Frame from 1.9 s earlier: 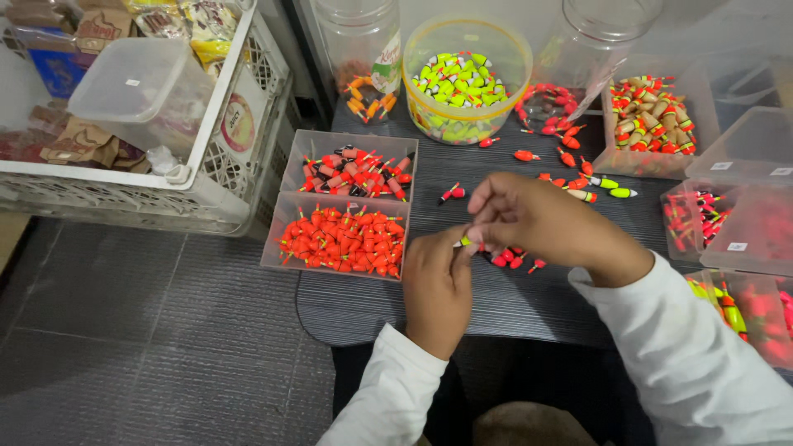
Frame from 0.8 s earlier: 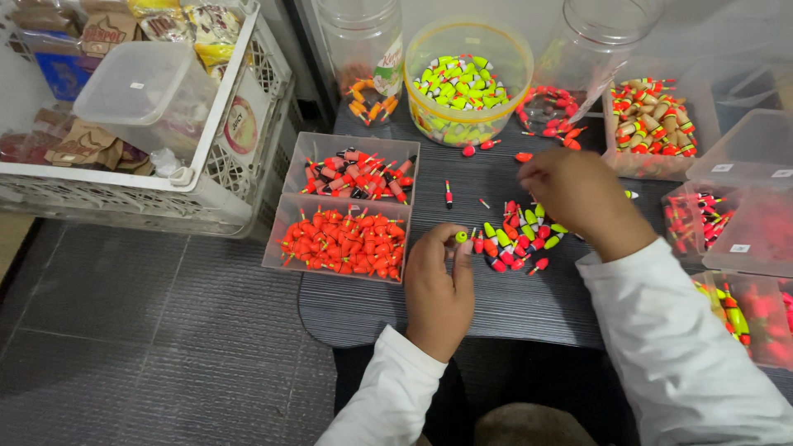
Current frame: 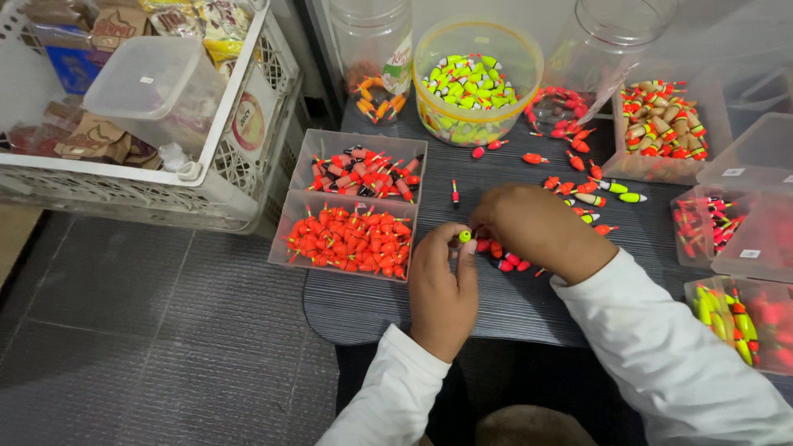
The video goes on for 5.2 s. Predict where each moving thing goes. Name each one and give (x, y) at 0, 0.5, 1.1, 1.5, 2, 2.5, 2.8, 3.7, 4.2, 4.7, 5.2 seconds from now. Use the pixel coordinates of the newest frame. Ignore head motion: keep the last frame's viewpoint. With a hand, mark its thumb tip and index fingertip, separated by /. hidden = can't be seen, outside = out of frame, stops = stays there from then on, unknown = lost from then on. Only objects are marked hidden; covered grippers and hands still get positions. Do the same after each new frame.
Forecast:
yellow and white fishing float: (465, 235) (488, 241) (489, 236) (490, 237) (487, 236) (486, 222) (503, 57) hidden hidden hidden hidden
pink fishing float: (496, 145) (496, 145) (496, 145) (496, 145) (496, 145) (496, 145) (496, 145) (493, 187) (498, 253) (515, 267) (601, 49)
left hand: (468, 241)/(463, 225) (489, 247)/(487, 230) (485, 244)/(493, 229) (483, 245)/(491, 229) (486, 244)/(486, 228) (491, 243)/(471, 212) (472, 243)/(451, 205) (478, 239)/(462, 204) (502, 258)/(504, 243) (509, 267)/(519, 257) (490, 250)/(483, 213)
right hand: (487, 230)/(483, 233) (514, 216)/(499, 193) (502, 231)/(494, 225) (497, 233)/(497, 229) (502, 228)/(491, 215) (505, 209)/(499, 208) (540, 60)/(536, 53) (509, 196)/(508, 187) (512, 261)/(509, 250) (536, 260)/(529, 263) unknown

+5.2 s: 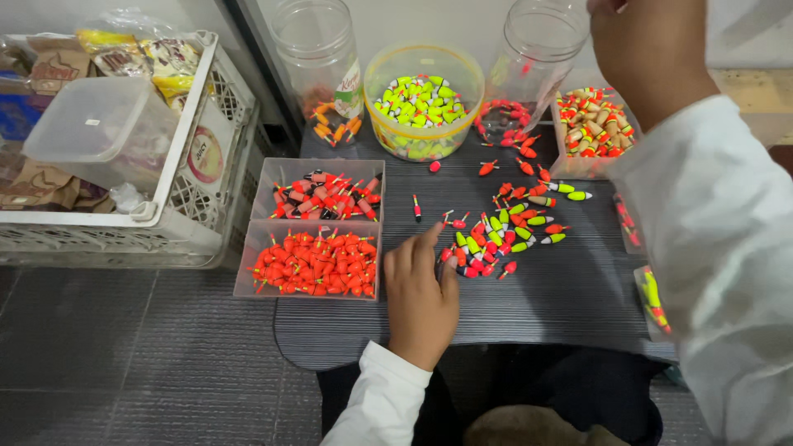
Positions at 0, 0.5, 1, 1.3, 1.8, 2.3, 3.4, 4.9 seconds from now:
tan and orange fishing float: (541, 201) (541, 200) (478, 259) (466, 264) (450, 249) (462, 251) (470, 257) hidden
left hand: (450, 261)/(440, 226) (451, 257)/(442, 225) (477, 271)/(478, 242) (472, 268)/(471, 253) (446, 255)/(450, 236) (458, 259)/(462, 240) (464, 262)/(470, 245) (460, 257)/(444, 225)

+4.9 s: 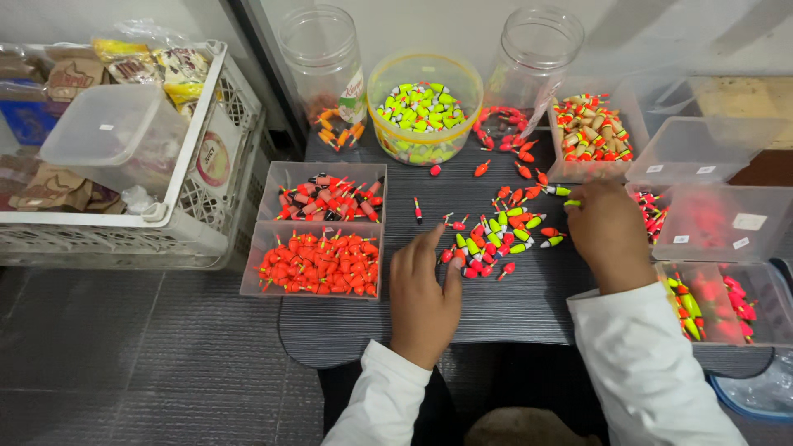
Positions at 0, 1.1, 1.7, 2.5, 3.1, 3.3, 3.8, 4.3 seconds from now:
yellow and white fishing float: (572, 204) (444, 251) (465, 252) (462, 250) (455, 257) (452, 251) hidden hidden
left hand: (457, 259)/(442, 228) (443, 255)/(441, 242) (460, 258)/(461, 245) (458, 258)/(461, 242) (456, 261)/(455, 249) (457, 258)/(448, 236) (417, 261)/(401, 227) (422, 256)/(402, 222)
right hand: (572, 208)/(575, 196) (446, 218)/(445, 213) (477, 240)/(471, 232) (473, 240)/(467, 239) (463, 246)/(459, 246) (468, 243)/(461, 239) (436, 126)/(435, 111) (421, 205)/(418, 201)

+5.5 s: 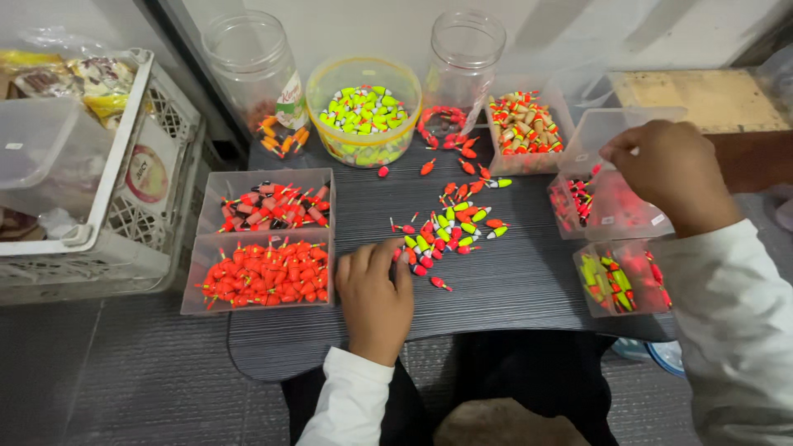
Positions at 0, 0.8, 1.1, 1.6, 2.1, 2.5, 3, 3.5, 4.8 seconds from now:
pink fishing float: hidden (463, 250) (438, 272) (455, 197) (433, 102) hidden hidden hidden hidden
orange fishing float: (428, 167) (428, 167) (428, 167) (428, 167) (428, 167) (423, 166) (409, 259) (417, 261) hidden
left hand: (402, 256)/(403, 242) (428, 266)/(426, 247) (435, 271)/(434, 267) (427, 267)/(419, 246) (397, 260)/(395, 240) (402, 257)/(395, 235) (404, 258)/(411, 258) (420, 266)/(417, 257) (434, 285)/(439, 266)
right hand: (611, 147)/(613, 149) (471, 259)/(469, 250) (444, 275)/(442, 266) (467, 193)/(468, 198) (480, 53)/(479, 59) (431, 173)/(424, 162) (411, 266)/(411, 254) (433, 253)/(429, 256) (445, 283)/(445, 275)

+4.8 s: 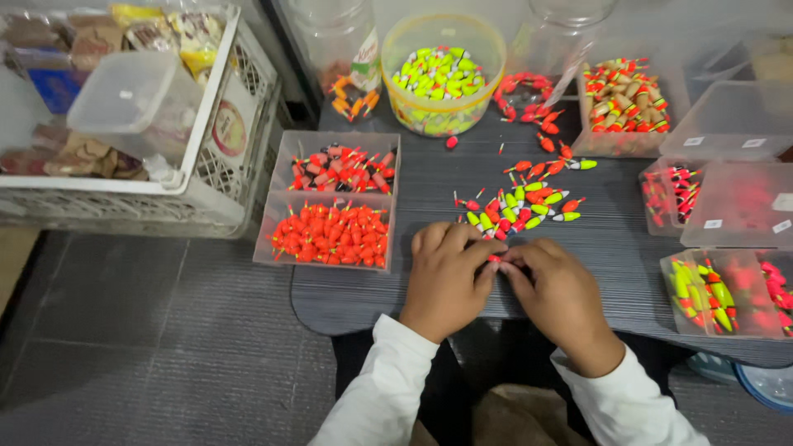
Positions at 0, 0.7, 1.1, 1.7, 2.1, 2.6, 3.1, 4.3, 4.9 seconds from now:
pink fishing float: (471, 204) (471, 204) (471, 204) (471, 204) (463, 203) (476, 230) (480, 241) (481, 238) (536, 159)
left hand: (494, 269)/(502, 250) (489, 249)/(485, 210) (469, 242)/(468, 214) (457, 240)/(463, 215) (465, 242)/(463, 213) (475, 238)/(477, 227) (482, 244)/(480, 232) (479, 240)/(479, 225) (478, 241)/(473, 225)
right hand: (505, 268)/(506, 260) (590, 99)/(598, 110) outside/(643, 5) (507, 221)/(502, 210) (467, 204)/(469, 199) (485, 234)/(483, 224) (494, 231)/(490, 238) (497, 237)/(492, 230) (562, 161)/(555, 160)

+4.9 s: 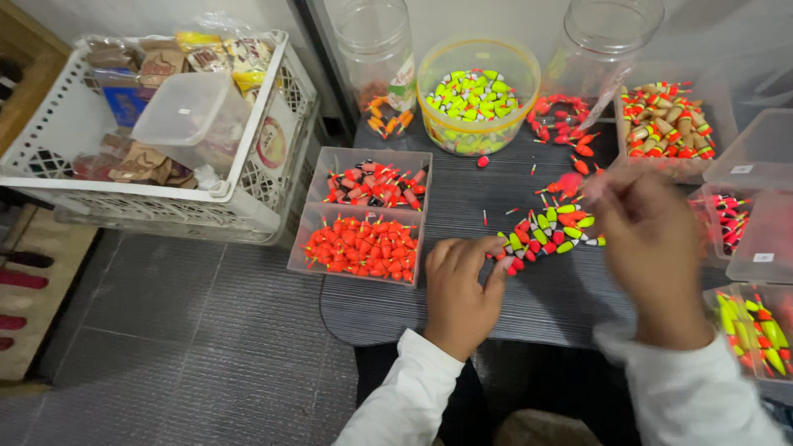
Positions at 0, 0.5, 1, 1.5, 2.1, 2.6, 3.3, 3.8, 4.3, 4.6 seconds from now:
round pink and black fishing float: (482, 161) (482, 161) (484, 162) (486, 238) (479, 237) (478, 238) (480, 239) (488, 240) stops
pink fishing float: (569, 183) outside hidden hidden hidden hidden hidden hidden hidden hidden
small float stem: (512, 211) (512, 211) (512, 211) (512, 211) (512, 211) (509, 213) (508, 202) (491, 228) (492, 236) hidden
left hand: (506, 261)/(502, 245) (502, 261)/(502, 246) (495, 254)/(499, 237) (498, 257)/(487, 226) (482, 242)/(489, 229) (484, 245)/(482, 231) (485, 244)/(480, 231) (490, 248)/(490, 228) (481, 246)/(484, 228) (483, 246)/(490, 230)
right hand: (595, 186)/(589, 185) outside (507, 168)/(494, 164) (490, 244)/(488, 233) (656, 137)/(647, 136) (515, 214)/(515, 207) (515, 208)/(504, 197) (505, 225)/(494, 219) (502, 242)/(494, 219) (501, 249)/(495, 212)

